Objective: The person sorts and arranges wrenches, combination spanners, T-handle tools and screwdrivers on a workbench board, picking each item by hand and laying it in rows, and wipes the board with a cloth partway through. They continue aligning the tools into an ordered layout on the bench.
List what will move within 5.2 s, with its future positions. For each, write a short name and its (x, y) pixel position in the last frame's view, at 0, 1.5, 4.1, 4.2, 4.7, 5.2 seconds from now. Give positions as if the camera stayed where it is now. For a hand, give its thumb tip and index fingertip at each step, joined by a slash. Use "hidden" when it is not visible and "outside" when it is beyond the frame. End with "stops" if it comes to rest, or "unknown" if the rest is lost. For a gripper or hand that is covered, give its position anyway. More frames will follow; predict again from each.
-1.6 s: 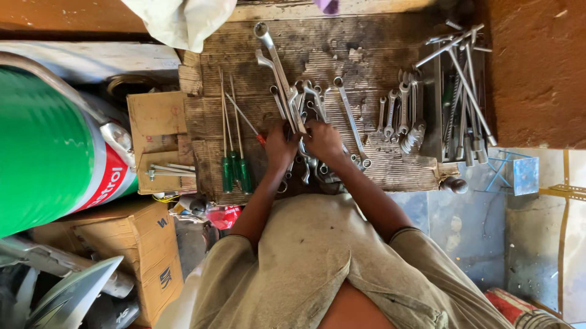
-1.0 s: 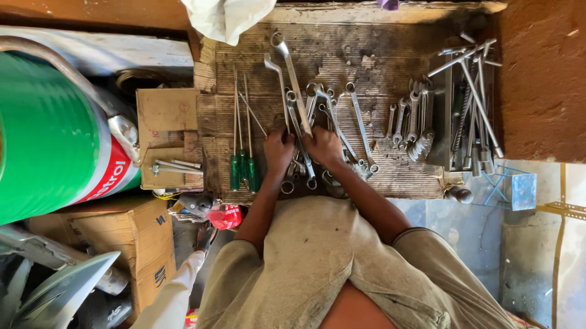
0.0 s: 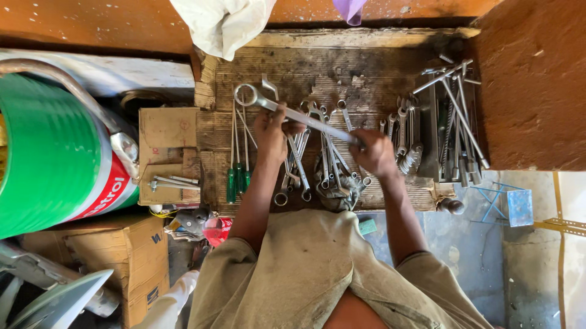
largest double-ended ring spanner: (302, 118) (293, 47) (288, 50) stops
long offset ring spanner: (283, 133) (283, 133) (283, 133) (283, 133) (288, 127) (274, 121)
white plastic sack: (223, 25) (223, 25) outside (188, 2) stops
left hand: (282, 107)/(287, 103) (224, 9)/(221, 16) (168, 2)/outside (201, 25)/(170, 10) (295, 138)/(290, 134) (280, 128)/(280, 125)
right hand: (354, 137)/(353, 135) (331, 49)/(346, 21) outside outside/(398, 0) (328, 139)/(328, 139) (315, 155)/(310, 155)

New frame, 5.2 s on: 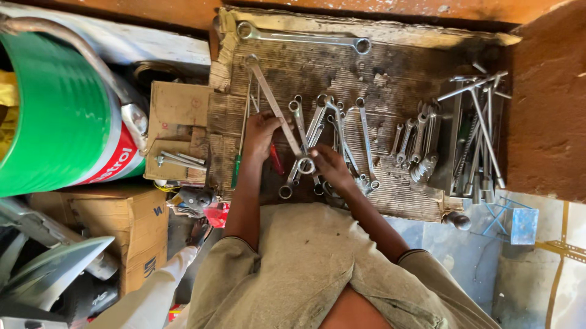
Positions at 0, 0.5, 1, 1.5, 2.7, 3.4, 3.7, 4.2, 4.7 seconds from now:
long offset ring spanner: (278, 111) (291, 111) (312, 76) (309, 42) (310, 38) (305, 43) stops
left hand: (282, 120)/(282, 117) (259, 94)/(235, 70) (242, 60)/(241, 50) (252, 20)/outside (259, 45)/(254, 34) (289, 116)/(286, 110) (312, 148)/(295, 144) (308, 148)/(297, 145) (305, 142)/(301, 136)
right hand: (314, 153)/(310, 151) (350, 142)/(346, 133) (374, 85)/(374, 74) (364, 38)/(367, 23) (366, 29)/(368, 18) (356, 115)/(357, 111) (326, 161)/(326, 154) (328, 151)/(329, 136) (334, 138)/(325, 127)

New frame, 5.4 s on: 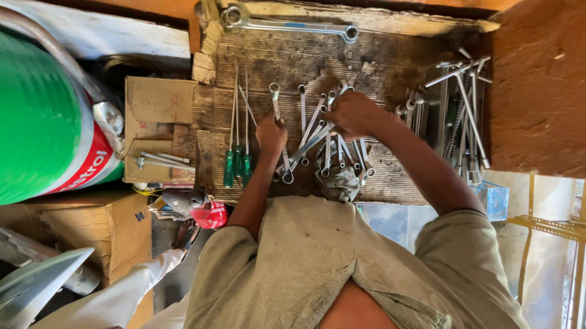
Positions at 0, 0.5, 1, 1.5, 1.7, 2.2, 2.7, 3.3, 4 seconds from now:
large steel ring spanner: (309, 144) (352, 144) (381, 167) (325, 96) (306, 61) (296, 17) (295, 22) stops
medium steel ring spanner: (281, 133) (296, 126) (291, 126) stops
left hand: (280, 119)/(276, 111) (310, 161)/(315, 134) (300, 155)/(316, 138) (273, 83)/(276, 77) (250, 41)/(247, 33) outside (241, 1)/outside (237, 12)/(235, 3) (234, 15)/(235, 9)
right hand: (337, 133)/(339, 122) (388, 135)/(389, 137) (426, 156)/(424, 159) (384, 96)/(378, 89) (370, 62)/(367, 52) (352, 22)/outside (351, 14)/(355, 4) (351, 15)/(354, 4) (350, 17)/outside

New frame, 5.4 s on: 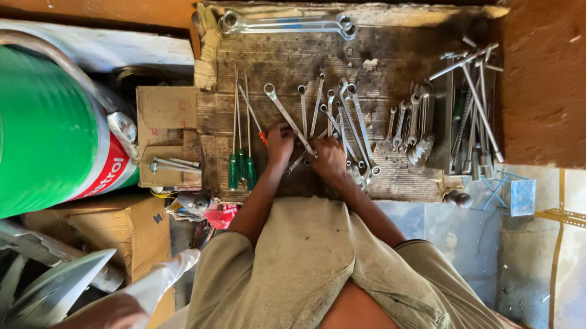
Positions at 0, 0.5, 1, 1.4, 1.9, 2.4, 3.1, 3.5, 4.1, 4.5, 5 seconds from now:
medium steel ring spanner: (292, 124) (303, 139) (297, 68) (287, 37) (289, 39) (292, 57) stops
medium offset ring spanner: (354, 131) (354, 131) (354, 131) (354, 131) (354, 131) (354, 131) (314, 81) (294, 47) (286, 44) (287, 40) (293, 42)
left hand: (294, 131)/(292, 123) (278, 118)/(267, 101) (261, 49)/(251, 59) (242, 22)/(236, 13) (240, 34)/(240, 27) (298, 72)/(310, 62) (273, 65)/(283, 51) (244, 42)/(245, 28) (237, 43)/(228, 31) (231, 37)/(227, 31) (242, 57)/(239, 47)
right hand: (308, 154)/(312, 145) (330, 162)/(324, 159) (344, 68)/(342, 63) (327, 35)/(332, 29) (334, 33)/(337, 30) (350, 105)/(357, 106) (344, 96)/(339, 87) (340, 40)/(345, 29) (334, 35)/(343, 29) (338, 32)/(344, 28) (334, 54)/(338, 43)

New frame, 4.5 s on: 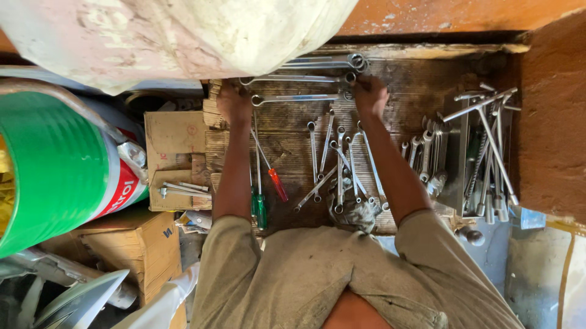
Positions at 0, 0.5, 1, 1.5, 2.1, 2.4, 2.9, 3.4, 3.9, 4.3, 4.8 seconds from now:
medium steel ring spanner: (302, 98) (301, 97) (301, 80) (296, 78) (291, 78) stops
slim steel ring spanner: (373, 165) (373, 165) (373, 165) (373, 165) (373, 165) (373, 165) (373, 165) (369, 165) (372, 157) (318, 148) (289, 95)
small steel ring spanner: (314, 162) (314, 162) (314, 162) (314, 162) (314, 162) (314, 162) (312, 160) (307, 173) (307, 159) stops
small offset ring spanner: (319, 186) (319, 186) (319, 186) (319, 186) (319, 186) (319, 186) (319, 186) (292, 164) (314, 190) stops
left hand: (242, 86)/(238, 80) (253, 102)/(250, 93) (238, 80)/(234, 68) (240, 83)/(240, 73) (239, 91)/(232, 79) (292, 141)/(288, 131) (315, 168)/(305, 159) (302, 175)/(296, 171) (307, 188)/(302, 191) (289, 155)/(290, 142) (242, 93)/(242, 81)
right hand: (351, 80)/(358, 75) (347, 100)/(351, 88) (337, 86)/(344, 75) (340, 81)/(339, 80) (345, 88)/(345, 82) (347, 130)/(350, 128) (343, 186)/(345, 183) (371, 185)/(379, 178) (373, 177)/(377, 169) (340, 165)/(327, 147) (332, 104)/(331, 93)

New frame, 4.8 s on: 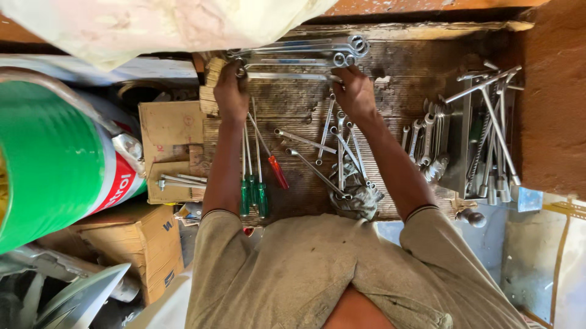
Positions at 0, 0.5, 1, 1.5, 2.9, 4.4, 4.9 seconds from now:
slim steel ring spanner: (289, 76) (291, 63) (303, 58) (292, 59) (291, 78) stops
short steel ring spanner: (341, 157) (341, 157) (341, 157) (341, 157) (343, 177) (317, 168) (313, 166)
left hand: (241, 74)/(241, 61) (237, 62)/(229, 54) (239, 64)/(232, 55) (237, 69)/(232, 60) (321, 163)/(317, 147) (287, 154)/(292, 149) (267, 159)/(269, 151)
right hand: (334, 83)/(333, 71) (330, 69)/(341, 57) (334, 61)/(340, 54) (338, 68)/(341, 61) (346, 188)/(345, 190) (345, 191)/(344, 174) (357, 185)/(359, 167)

